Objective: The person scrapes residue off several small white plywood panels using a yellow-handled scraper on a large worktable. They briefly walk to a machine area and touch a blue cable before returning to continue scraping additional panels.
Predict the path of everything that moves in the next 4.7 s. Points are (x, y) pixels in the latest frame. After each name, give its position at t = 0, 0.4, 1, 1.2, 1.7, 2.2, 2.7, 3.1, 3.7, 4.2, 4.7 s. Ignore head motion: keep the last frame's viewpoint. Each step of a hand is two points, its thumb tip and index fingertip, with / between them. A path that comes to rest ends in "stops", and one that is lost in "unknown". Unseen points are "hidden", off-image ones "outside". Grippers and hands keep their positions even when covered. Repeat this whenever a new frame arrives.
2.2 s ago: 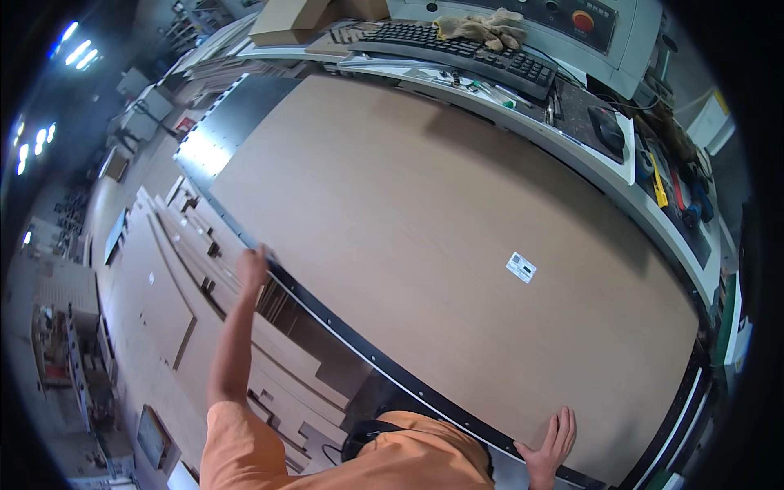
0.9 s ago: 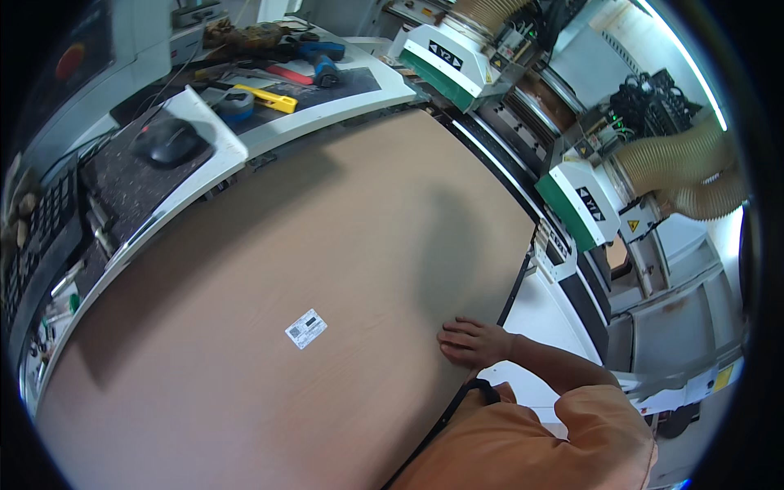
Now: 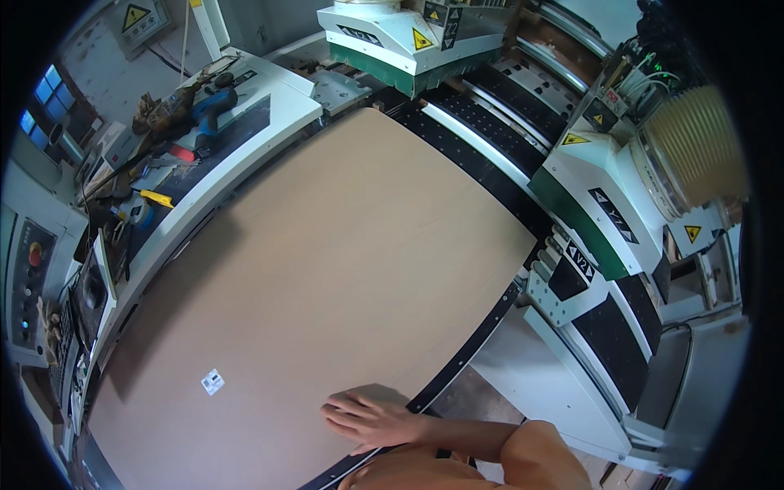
large rectangular tan board: (288, 306) (298, 301) (320, 294) (319, 297) (298, 313) (279, 329) (240, 371) (227, 369) (232, 372) (251, 342) (281, 312)
left hand: outside outside outside outside outside outside (243, 489)/outside (244, 488)/outside (241, 482)/(262, 487) (249, 477)/(261, 478) (247, 475)/(262, 480)
right hand: (356, 453)/(333, 417) (383, 390)/(379, 376) (448, 292)/(458, 279) (447, 293)/(456, 280) (448, 293)/(455, 282) (451, 292)/(455, 285) (455, 282)/(458, 276) (450, 286)/(453, 284) (451, 278)/(454, 273) (418, 339)/(419, 324) (441, 372)/(453, 357)

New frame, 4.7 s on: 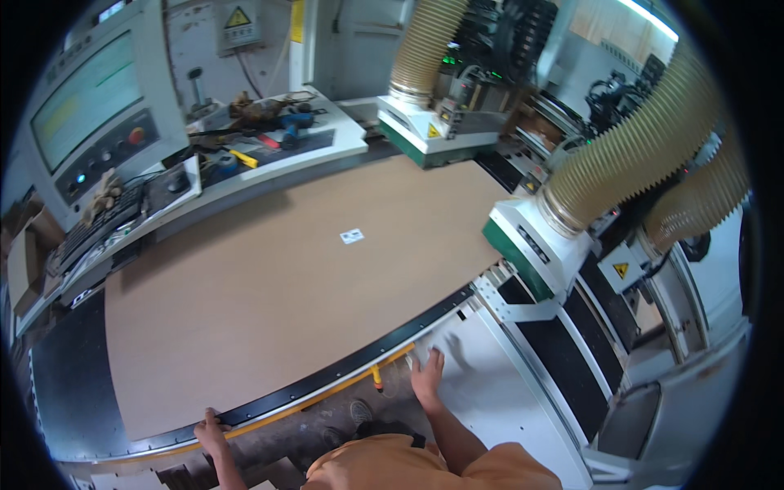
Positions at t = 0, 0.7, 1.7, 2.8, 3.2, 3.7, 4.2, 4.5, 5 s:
large rectangular tan board: (300, 276) (285, 283) (303, 271) stops
yellow air blow gun: (376, 376) (398, 360) (424, 411) (456, 405) (476, 395) (495, 359) (516, 371) (405, 414) (440, 353)
left hand: (206, 407)/(217, 420) (217, 403)/(228, 414) (225, 405)/(234, 414) (309, 431)/(319, 440) (302, 439)/(311, 450) (274, 427)/(280, 439) (284, 417)/(289, 431) (286, 416)/(300, 431) (276, 477)/(290, 484)
right hand: (413, 361)/(426, 350) (391, 362)/(391, 360) (424, 417)/(412, 428) (452, 398)/(440, 408) (471, 389)/(456, 396) (488, 369)/(475, 373) (511, 379)/(495, 383) (431, 403)/(424, 425) (445, 319)/(438, 325)

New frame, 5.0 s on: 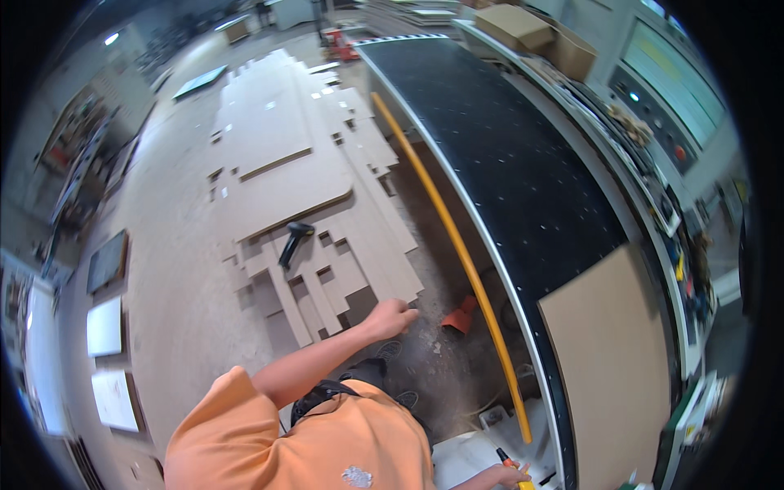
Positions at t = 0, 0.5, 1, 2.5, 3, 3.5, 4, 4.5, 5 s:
yellow air blow gun: (521, 478) (538, 420) hidden hidden (524, 421) stops
black barcode scanner: (294, 240) (298, 239) (315, 237) (278, 245) (317, 275) (269, 227) (290, 221) (296, 226) (300, 224)
notched tan board: (270, 120) (270, 120) (270, 120) (278, 154) (314, 193) (326, 238) (341, 248) (334, 248) (303, 171)
left hand: (417, 314)/(405, 326) (306, 276)/(289, 270) (310, 250)/(307, 251) (293, 257)/(286, 255) (323, 302)/(323, 296) (264, 251)/(262, 243) (281, 245)/(277, 242) (295, 253)/(291, 253) (312, 238)/(301, 240)
right hand: (536, 476)/(531, 469) (534, 414)/(530, 419) (449, 287)/(460, 281) (359, 234)/(378, 219) (384, 277)/(384, 280) (409, 348)/(409, 348) (424, 367)/(428, 363) (412, 361)/(417, 355) (373, 328)/(376, 325)

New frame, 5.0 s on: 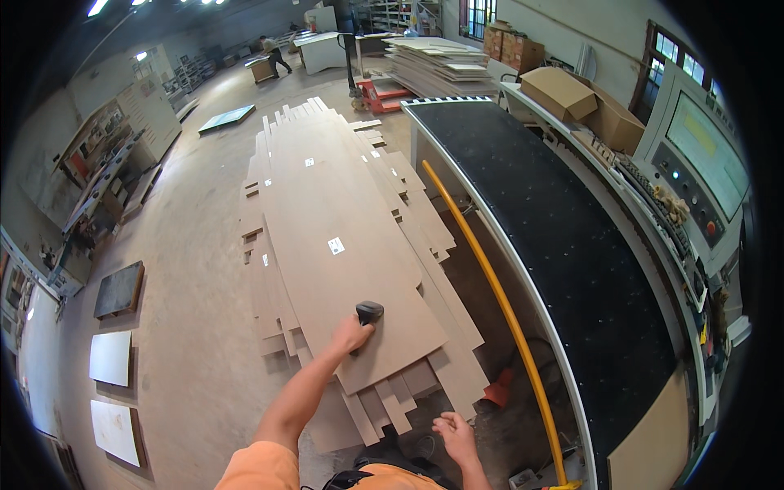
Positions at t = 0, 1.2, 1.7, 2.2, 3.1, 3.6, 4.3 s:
left hand: (373, 328)/(358, 327) outside (211, 486)/(230, 488) (137, 359)/(153, 366) (142, 211)/(150, 218) (170, 149)/(175, 156) (214, 117)/(216, 120)
right hand: (439, 423)/(440, 418) (309, 484)/(312, 477) (241, 460)/(245, 459) (192, 391)/(197, 391) (174, 279)/(179, 279) (182, 212)/(186, 213) (223, 162)/(227, 164)

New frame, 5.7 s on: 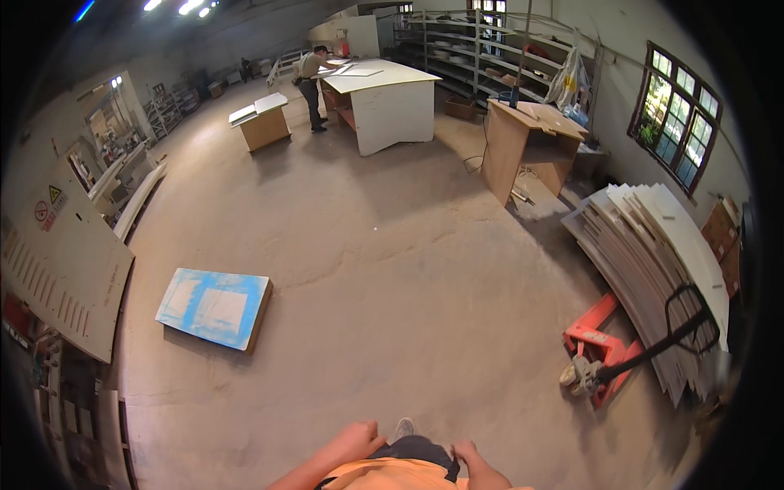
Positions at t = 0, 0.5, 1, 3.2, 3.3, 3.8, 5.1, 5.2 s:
left hand: (388, 439)/(374, 439) (409, 274)/(398, 273) (428, 191)/(421, 191) (461, 81)/(459, 81) (459, 79)/(456, 80) (454, 80)/(451, 81) (432, 72)/(429, 73) (427, 70)/(425, 71)
right hand: (448, 451)/(451, 456) (452, 330)/(451, 335) (467, 291)/(464, 296) (479, 134)/(477, 133) (479, 133)/(478, 132) (467, 101)/(467, 102) (451, 99)/(451, 100) (453, 98)/(454, 99)

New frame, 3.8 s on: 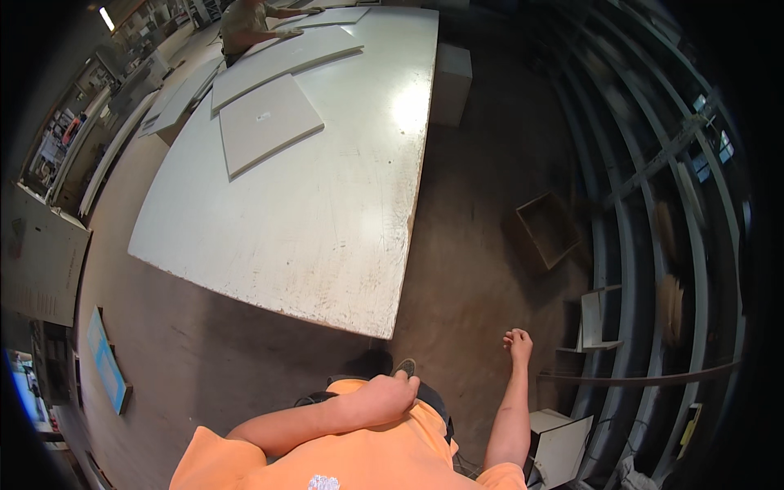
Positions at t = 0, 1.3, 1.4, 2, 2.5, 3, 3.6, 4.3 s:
left hand: (415, 402)/(404, 388) (488, 171)/(476, 171) (485, 145)/(473, 145) (429, 102)/(420, 107) (403, 94)/(404, 101) (385, 72)/(390, 73) (372, 63)/(377, 65) (375, 58)/(380, 58)
right hand: (511, 331)/(509, 331) (517, 241)/(516, 244) (530, 238)/(529, 241) (500, 136)/(500, 139) (441, 46)/(440, 47) (426, 28)/(424, 25) (427, 28)/(424, 25) (432, 28)/(428, 26)

